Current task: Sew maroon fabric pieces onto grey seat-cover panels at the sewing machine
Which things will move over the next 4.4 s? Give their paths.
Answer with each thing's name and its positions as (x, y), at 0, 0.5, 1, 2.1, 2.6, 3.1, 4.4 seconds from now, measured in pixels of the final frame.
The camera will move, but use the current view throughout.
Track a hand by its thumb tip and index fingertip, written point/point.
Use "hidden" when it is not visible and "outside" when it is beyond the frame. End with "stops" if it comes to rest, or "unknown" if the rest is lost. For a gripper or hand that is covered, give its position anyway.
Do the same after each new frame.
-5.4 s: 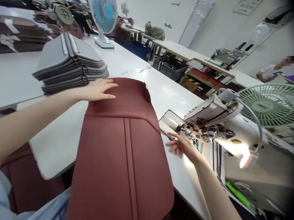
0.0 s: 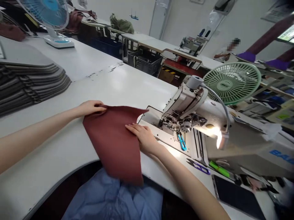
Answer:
maroon fabric piece: (117, 139) (111, 133) (118, 113) (111, 146) (108, 148) (109, 172) (134, 163)
grey seat-cover panel with two white strips: (11, 54) (11, 54) (11, 54) (11, 54) (69, 90) (115, 120) (143, 116)
left hand: (106, 109)/(104, 111) (98, 96)/(102, 92) (102, 121)/(111, 122) (73, 148)/(85, 147) unknown
right hand: (133, 138)/(125, 128) (132, 129)/(129, 120) (139, 126)/(133, 117) (137, 124)/(133, 114) (136, 126)/(133, 115) (136, 141)/(132, 132) (149, 153)/(143, 142)

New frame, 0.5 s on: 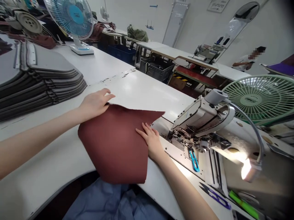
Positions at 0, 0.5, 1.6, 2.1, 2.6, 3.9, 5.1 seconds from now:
maroon fabric piece: (117, 142) (126, 121) (115, 154) (112, 157) (111, 186) (138, 180) (137, 185)
grey seat-cover panel with two white strips: (25, 57) (25, 57) (25, 57) (77, 96) (125, 132) (154, 129) (155, 130)
left hand: (108, 103)/(113, 99) (109, 129)/(118, 131) (77, 159)/(90, 157) unknown
right hand: (139, 139)/(136, 129) (146, 137)/(141, 125) (144, 134)/(141, 123) (142, 136)/(141, 124) (142, 153)/(138, 142) (155, 170)/(149, 156) (159, 174)/(153, 157)

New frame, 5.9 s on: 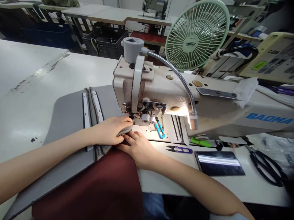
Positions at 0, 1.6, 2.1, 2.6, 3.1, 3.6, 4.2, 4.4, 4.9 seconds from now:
maroon fabric piece: (94, 189) (93, 185) (78, 181) (76, 171) (85, 167) (91, 165) (95, 164) (97, 165) (97, 155)
grey seat-cover panel with two white strips: (87, 122) (92, 112) (90, 107) (85, 106) (86, 107) (86, 106) (86, 107) stops
right hand: (127, 154)/(116, 144) (129, 162)/(118, 145) (124, 152)/(117, 136) (116, 158)/(110, 144) (114, 164)/(108, 151) (118, 158)/(113, 146) (119, 157)/(111, 146) (118, 158)/(113, 148) (119, 152)/(111, 142)

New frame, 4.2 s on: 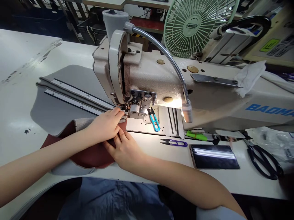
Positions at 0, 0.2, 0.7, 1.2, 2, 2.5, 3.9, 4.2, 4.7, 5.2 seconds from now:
maroon fabric piece: (87, 155) (89, 156) (89, 146) (90, 145) (94, 148) (94, 148) (106, 135) (84, 140) (84, 127) (85, 117)
grey seat-cover panel with two white strips: (76, 98) (75, 99) (76, 100) (79, 95) (76, 97) (76, 96) (79, 92) (64, 80) (73, 79) (77, 75)
left hand: (116, 123)/(122, 116) (117, 125)/(125, 119) (118, 118)/(125, 114) (110, 129)/(111, 129) (116, 123)/(123, 119) (115, 122)/(124, 120) unknown
right hand: (112, 149)/(105, 138) (111, 149)/(106, 140) (112, 144)/(104, 134) (112, 159)/(102, 149) (110, 161)/(102, 151) (109, 160)/(101, 150) (110, 153)/(101, 145) (107, 170)/(106, 155) (105, 157)/(107, 141) (108, 148)/(110, 134)

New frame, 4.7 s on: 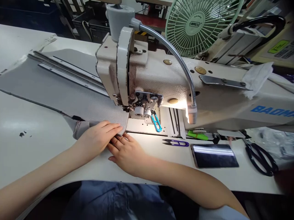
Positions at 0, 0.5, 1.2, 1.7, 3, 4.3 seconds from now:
maroon fabric piece: (84, 129) (85, 119) (87, 105) (89, 98) (83, 99) outside
grey seat-cover panel with two white strips: (71, 78) (75, 74) (76, 68) (78, 65) (67, 70) (69, 113)
left hand: (112, 134)/(121, 129) (116, 126)/(123, 128) (118, 115)/(124, 119) (120, 108)/(123, 112) (116, 111)/(117, 110) (40, 142)/(67, 126)
right hand: (107, 159)/(108, 143) (110, 150)/(111, 136) (111, 138)/(113, 123) (114, 131)/(116, 116) (113, 130)/(108, 125) (114, 137)/(110, 135)

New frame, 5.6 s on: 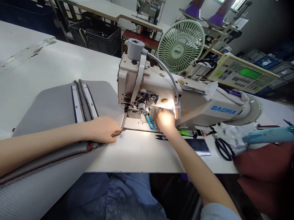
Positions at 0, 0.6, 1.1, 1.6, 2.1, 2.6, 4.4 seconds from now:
maroon fabric piece: (39, 186) (33, 192) (29, 191) (52, 173) (56, 173) (53, 177) (50, 165)
grey seat-cover panel with two white strips: (78, 107) (76, 107) (79, 108) (85, 108) (86, 108) (85, 109) (89, 101)
long white plastic strip with black edge: hidden (177, 185) (118, 176) (113, 169) (114, 170) (114, 172) (116, 165)
left hand: (113, 136)/(110, 136) (115, 135)/(111, 134) (116, 131)/(114, 134) (117, 129)/(114, 133) (117, 130)/(116, 133) (118, 130)/(113, 133) (118, 123)/(119, 123)
right hand: (160, 115)/(160, 115) (177, 193)/(176, 196) (128, 145)/(123, 140) (120, 140)/(117, 133) (121, 140)/(117, 135) (121, 138)/(118, 135) (115, 142)/(115, 133)

